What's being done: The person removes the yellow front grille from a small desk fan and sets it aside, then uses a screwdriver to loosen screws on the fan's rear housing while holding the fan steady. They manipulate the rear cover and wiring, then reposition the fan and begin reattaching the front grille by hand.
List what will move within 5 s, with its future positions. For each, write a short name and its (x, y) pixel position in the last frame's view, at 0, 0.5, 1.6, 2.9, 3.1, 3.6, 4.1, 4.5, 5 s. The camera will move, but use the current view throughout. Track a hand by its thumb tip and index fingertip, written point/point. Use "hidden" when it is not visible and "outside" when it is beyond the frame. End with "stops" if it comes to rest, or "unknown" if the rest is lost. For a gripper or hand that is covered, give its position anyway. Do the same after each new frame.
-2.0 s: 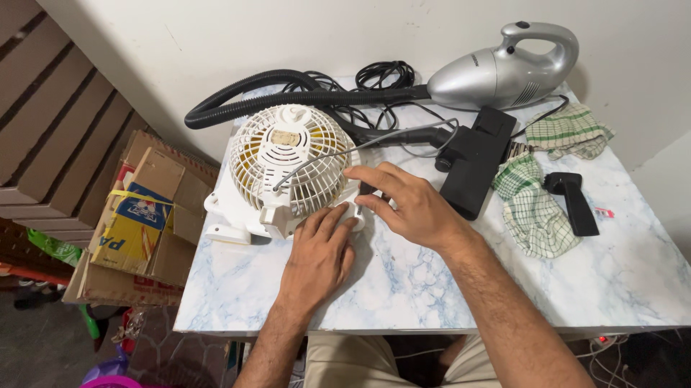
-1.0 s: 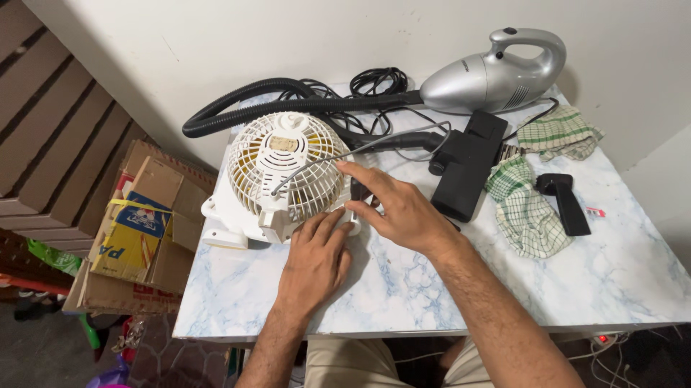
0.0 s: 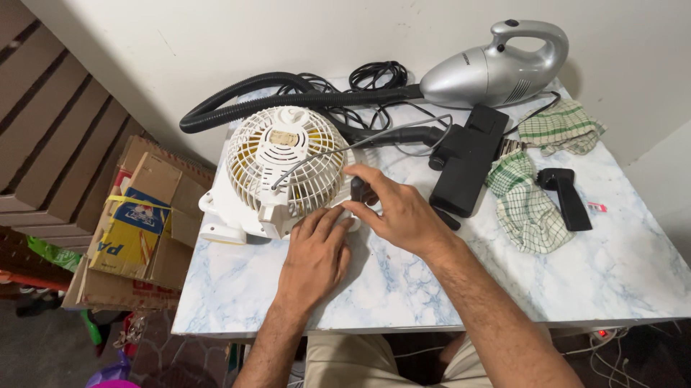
small white desk fan: (284, 167) (283, 168) (280, 172) (281, 172) (281, 173) (284, 172) (285, 178) (283, 189) (287, 190)
small black screwdriver: (358, 190) (356, 191) (437, 190) (415, 206) stops
left hand: (345, 247)/(349, 219) (346, 248)/(350, 220) (344, 250)/(346, 212) (346, 246)/(301, 237) (340, 255)/(300, 239) (238, 234)/(203, 215) (267, 246)/(216, 227) (294, 255)/(243, 235) (223, 157)/(224, 145)
right hand: (349, 208)/(354, 167) (359, 206)/(351, 163) (435, 199)/(449, 198) (416, 222)/(424, 220) (418, 222)/(426, 219) (414, 223)/(419, 219) (386, 247)/(384, 228) (374, 268)/(374, 230) (349, 301)/(351, 244)

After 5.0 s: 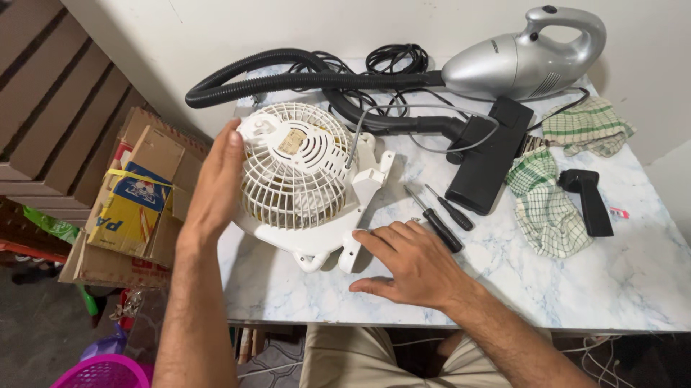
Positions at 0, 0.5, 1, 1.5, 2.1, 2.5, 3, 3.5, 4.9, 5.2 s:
small white desk fan: (295, 175) (284, 186) (285, 182) (296, 184) (291, 182) (285, 184) (293, 189) (304, 194) (312, 199) (312, 198)
tiny metal screw: hidden hidden (416, 218) hidden hidden hidden hidden hidden (355, 246) (355, 245)
left hand: (230, 136)/(231, 123) (229, 205)/(206, 191) (291, 253)/(240, 233) (334, 267)/(282, 238) (308, 263)/(259, 231) (307, 263)/(291, 199) (360, 257)/(311, 206) (343, 278)/(311, 223) (323, 276)/(333, 235) (322, 277)/(333, 235)
right hand: (354, 292)/(359, 235) (381, 235)/(385, 206) (424, 216)/(423, 206) (417, 225)/(418, 217) (413, 227)/(415, 223) (408, 235)/(408, 226) (404, 250)/(398, 237) (401, 266)/(399, 253) (371, 268)/(369, 251) (370, 267)/(368, 252)

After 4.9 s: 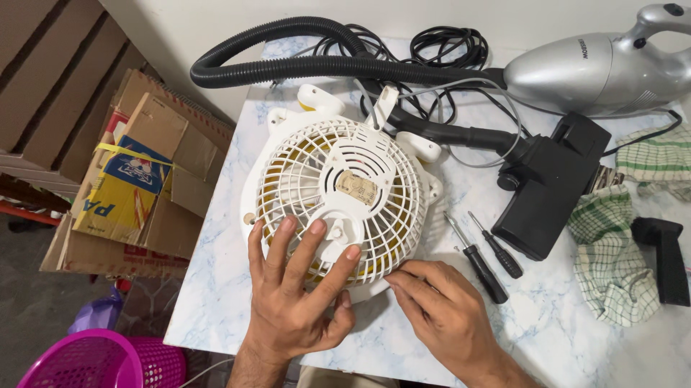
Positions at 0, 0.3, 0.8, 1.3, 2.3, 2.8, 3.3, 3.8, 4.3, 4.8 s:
small black screwdriver: (498, 248) (498, 248) (498, 248) (490, 242) (436, 253) (419, 265) (413, 272) stops
left hand: (340, 294)/(357, 252) (338, 294)/(357, 252) (336, 296)/(355, 254) (376, 302)/(354, 250) (381, 289)/(358, 241) stops
right hand: (394, 290)/(394, 272) (393, 289)/(393, 273) (409, 294)/(395, 276) (503, 270)/(509, 253) (436, 265)/(438, 227) (416, 278)/(420, 248) (407, 287)/(404, 251) (406, 286)/(402, 256) (392, 291)/(391, 261) (398, 286)/(395, 257)

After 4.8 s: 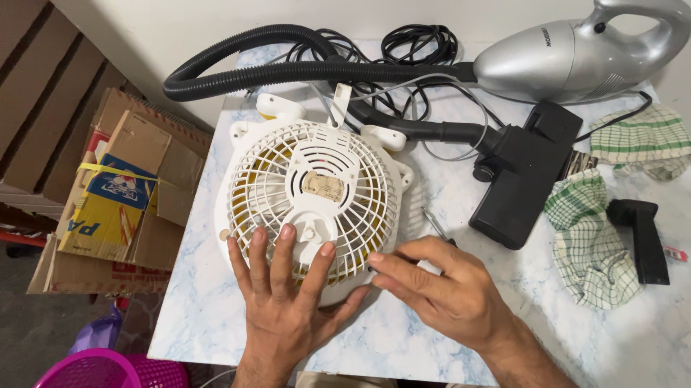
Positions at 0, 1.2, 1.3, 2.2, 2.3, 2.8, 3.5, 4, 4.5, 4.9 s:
right hand: (381, 284)/(374, 255) (380, 286)/(377, 249) (392, 291)/(383, 260) (384, 284)/(377, 261) (380, 279)/(383, 257) (392, 283)/(389, 256) (401, 286)/(389, 259) (384, 271)/(387, 234) (386, 283)/(385, 245) (380, 275)/(385, 239)

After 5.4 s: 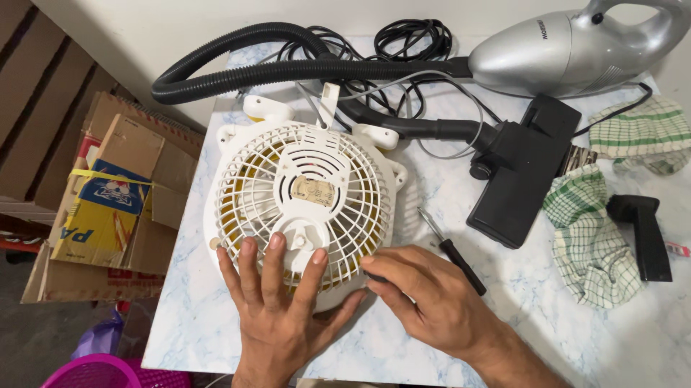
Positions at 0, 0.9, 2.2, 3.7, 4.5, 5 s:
small white desk fan: (301, 207) (310, 213) (308, 211) (325, 175) (330, 189) (332, 192)
small black screwdriver: (377, 276) (475, 237) (428, 251) stops
tiny metal screw: hidden hidden (429, 237) (429, 237) (402, 253) (385, 262)
left hand: (359, 297)/(324, 251) (310, 290)/(326, 267) (242, 207)/(223, 174) (283, 198)/(248, 166) (311, 230)/(260, 197) (316, 230)/(263, 197)
right hand: (371, 288)/(373, 259) (467, 224)/(482, 219) (386, 305)/(395, 241) (446, 248)/(438, 229) (428, 254)/(427, 240) (399, 272)/(394, 257)

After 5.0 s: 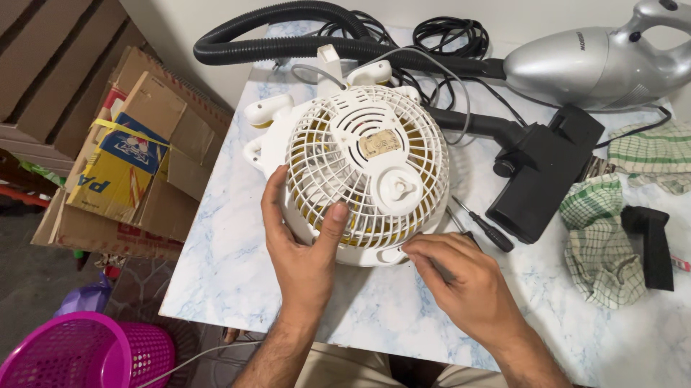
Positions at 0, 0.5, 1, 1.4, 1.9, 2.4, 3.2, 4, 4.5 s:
right hand: (414, 260)/(410, 245) (415, 271)/(405, 249) (407, 266)/(402, 246) (414, 262)/(411, 243) (415, 266)/(410, 244) (393, 273)/(397, 255) (382, 271)/(388, 257) (379, 268)/(389, 255) (390, 270)/(403, 243)

